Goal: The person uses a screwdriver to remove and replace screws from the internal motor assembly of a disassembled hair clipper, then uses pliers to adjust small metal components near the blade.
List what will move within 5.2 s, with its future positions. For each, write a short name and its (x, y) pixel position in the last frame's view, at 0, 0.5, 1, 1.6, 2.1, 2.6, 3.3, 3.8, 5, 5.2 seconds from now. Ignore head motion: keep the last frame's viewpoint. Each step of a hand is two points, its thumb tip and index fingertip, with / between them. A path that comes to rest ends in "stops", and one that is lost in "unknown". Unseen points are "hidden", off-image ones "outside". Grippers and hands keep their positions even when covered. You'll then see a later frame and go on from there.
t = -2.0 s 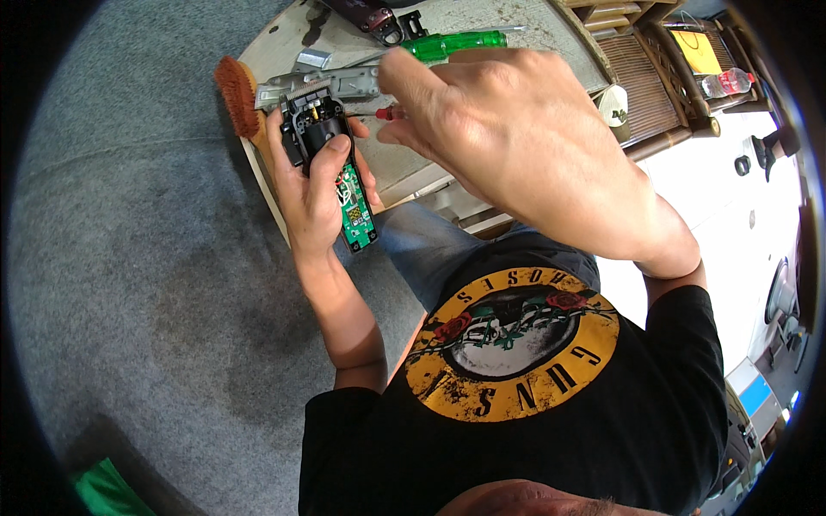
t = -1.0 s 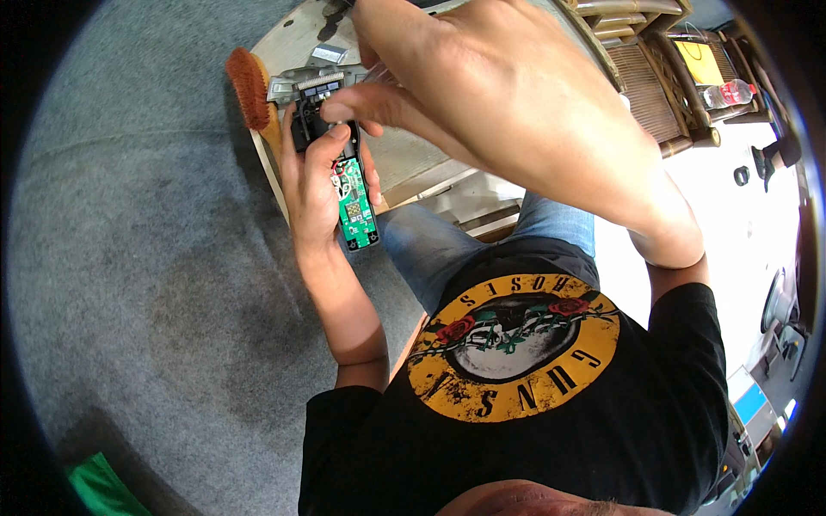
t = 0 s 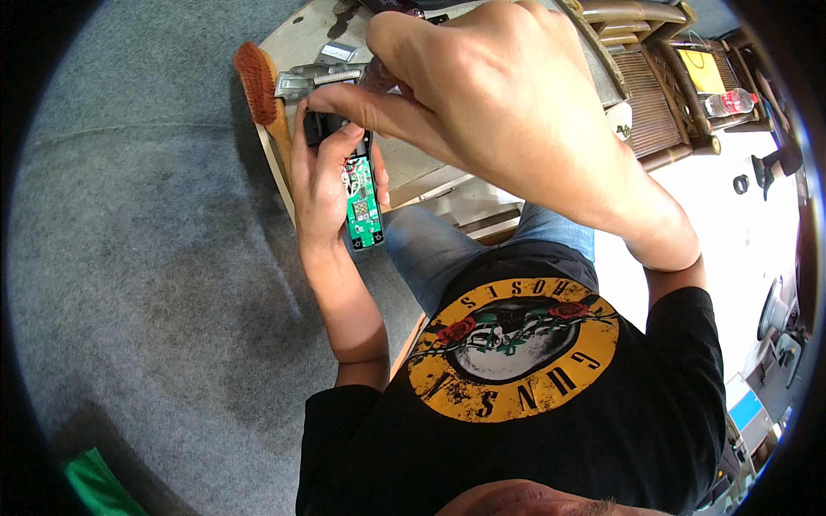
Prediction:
opened black hair clipper with green circuit board: (352, 159) (350, 156) (344, 160) (342, 159) (340, 161) (341, 160) (338, 159) (335, 158) (347, 154) (353, 154)
small screwdriver with red and clear handle: (369, 76) (498, 32) (472, 82) (466, 73) (419, 101) (420, 108) (455, 114) (441, 115) (444, 105) (422, 109)
left hand: (354, 123)/(351, 105) (348, 119)/(349, 97) (343, 122)/(342, 100) (359, 124)/(343, 103) (356, 126)/(348, 107) (351, 123)/(347, 108) (357, 121)/(342, 108) (355, 123)/(335, 112) (343, 136)/(323, 95) (346, 145)/(324, 89)
right hand: (373, 76)/(425, 58) (494, 56)/(492, 27) (453, 86)/(442, 68) (429, 83)/(438, 72) (366, 119)/(377, 112) (367, 126)/(376, 111) (435, 120)/(435, 112) (427, 128)/(424, 116) (448, 117)/(445, 92) (446, 126)/(429, 96)

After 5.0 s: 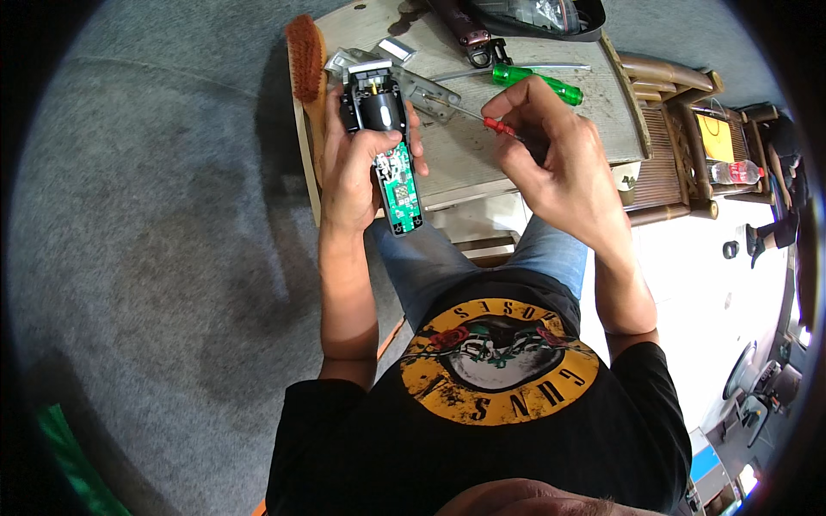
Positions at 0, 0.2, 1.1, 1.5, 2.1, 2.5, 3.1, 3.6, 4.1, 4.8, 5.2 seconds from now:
opened black hair clipper with green circuit board: (387, 147) (394, 149) (394, 153) (397, 152) (400, 151) (396, 153) (375, 147) (372, 149) (373, 148) (372, 156) (373, 157)
small screwdriver with red and clear handle: (496, 125) (479, 123) (456, 128) (455, 121) (457, 120) (448, 122) (487, 122) (479, 149) (478, 139) (417, 93) (424, 105)
left hand: (391, 129)/(376, 84) (392, 138)/(379, 79) (391, 140)/(385, 84) (395, 141)/(390, 85) (399, 140)/(392, 83) (393, 143)/(388, 83) (395, 108)/(375, 87) (384, 105)/(364, 90) (388, 106)/(372, 85) (382, 115)/(384, 84) (382, 117)/(383, 82)
right hand: (497, 136)/(498, 113) (497, 144)/(488, 113) (476, 149)/(458, 119) (479, 133)/(464, 114) (483, 126)/(471, 111) (475, 125)/(467, 113) (505, 128)/(493, 115) (467, 162)/(482, 145) (470, 146)/(484, 130) (384, 104)/(398, 106) (388, 116)/(398, 114)

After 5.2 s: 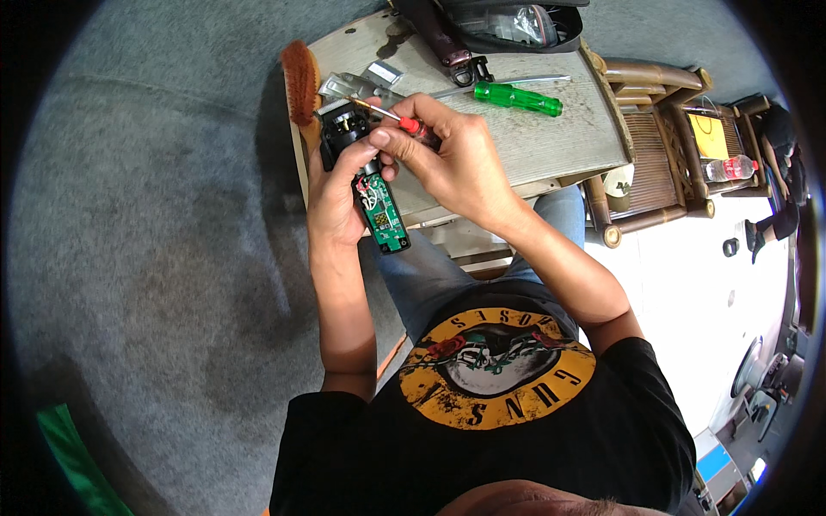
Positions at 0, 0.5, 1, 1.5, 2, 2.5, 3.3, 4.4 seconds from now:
small screwdriver with red and clear handle: (409, 125) (419, 124) (445, 155) (445, 154) (441, 159) (448, 161) (446, 170) (456, 167)
right hand: (375, 138)/(385, 135) (401, 145)/(416, 116) (448, 167)/(451, 153) (444, 166)/(453, 154) (439, 165)/(450, 156) (446, 168)/(455, 156) (447, 181)/(463, 169) (453, 177)/(472, 170)

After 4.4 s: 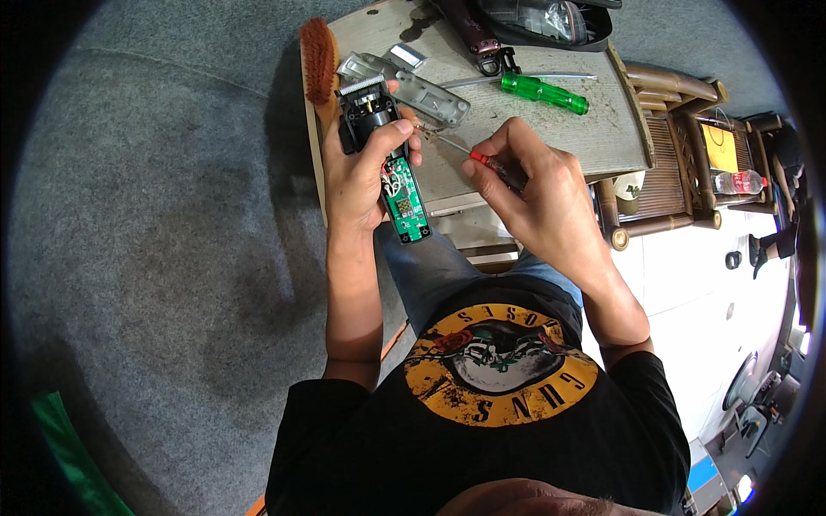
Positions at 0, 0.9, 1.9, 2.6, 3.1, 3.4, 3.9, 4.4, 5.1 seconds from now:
small screwdriver with red and clear handle: (480, 157) (464, 143) (434, 145) (426, 150) (425, 150) (424, 150) (424, 152) (418, 152) (416, 152)
left hand: (404, 119)/(392, 85) (408, 146)/(397, 99) (420, 151)/(384, 73) (419, 155)/(385, 76) (418, 158)/(384, 75) (417, 164)/(381, 77) stops
right hand: (477, 168)/(496, 162) (481, 158)/(482, 142) (452, 159)/(473, 153) (445, 168)/(483, 172) (449, 166)/(480, 169) (453, 166)/(483, 169) (449, 165)/(480, 167) (454, 172)/(472, 165) (462, 192)/(466, 170)

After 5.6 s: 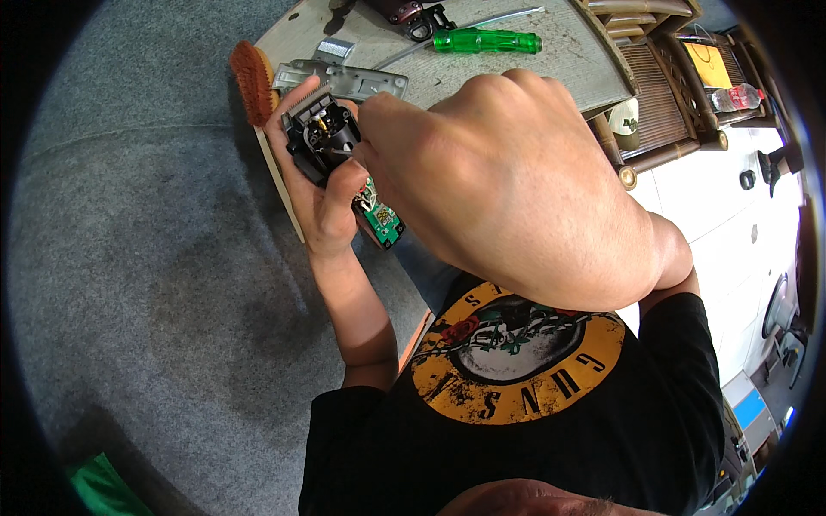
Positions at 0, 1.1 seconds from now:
right hand: (401, 173)/(410, 147) (391, 159)/(407, 145)

